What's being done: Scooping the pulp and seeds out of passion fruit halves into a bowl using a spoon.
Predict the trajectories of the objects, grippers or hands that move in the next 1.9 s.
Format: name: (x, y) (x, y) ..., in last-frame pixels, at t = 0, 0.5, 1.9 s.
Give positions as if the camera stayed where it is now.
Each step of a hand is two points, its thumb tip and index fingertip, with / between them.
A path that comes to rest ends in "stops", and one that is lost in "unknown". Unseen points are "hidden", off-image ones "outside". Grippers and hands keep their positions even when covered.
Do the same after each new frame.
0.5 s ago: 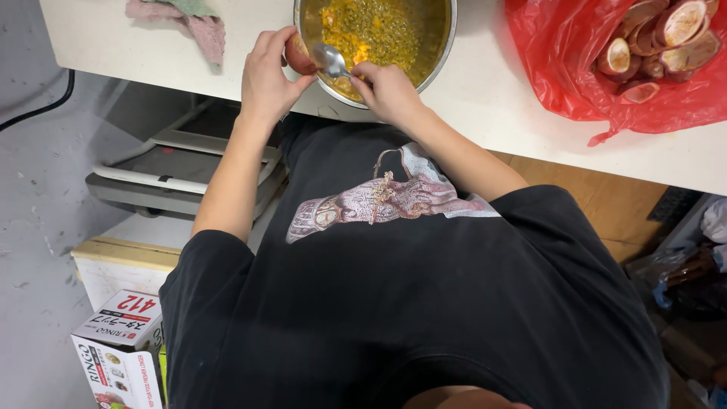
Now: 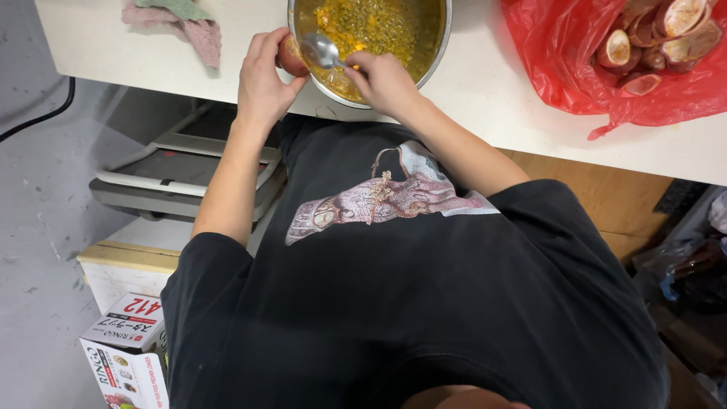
passion fruit half: (292, 56) (292, 56) (313, 42)
metal spoon: (329, 56) (341, 62) (377, 52)
left hand: (310, 76)/(290, 30) (306, 78)/(287, 30) (327, 60)/(306, 14)
right hand: (347, 71)/(347, 67) (357, 75)/(359, 73) (397, 76)/(394, 70)

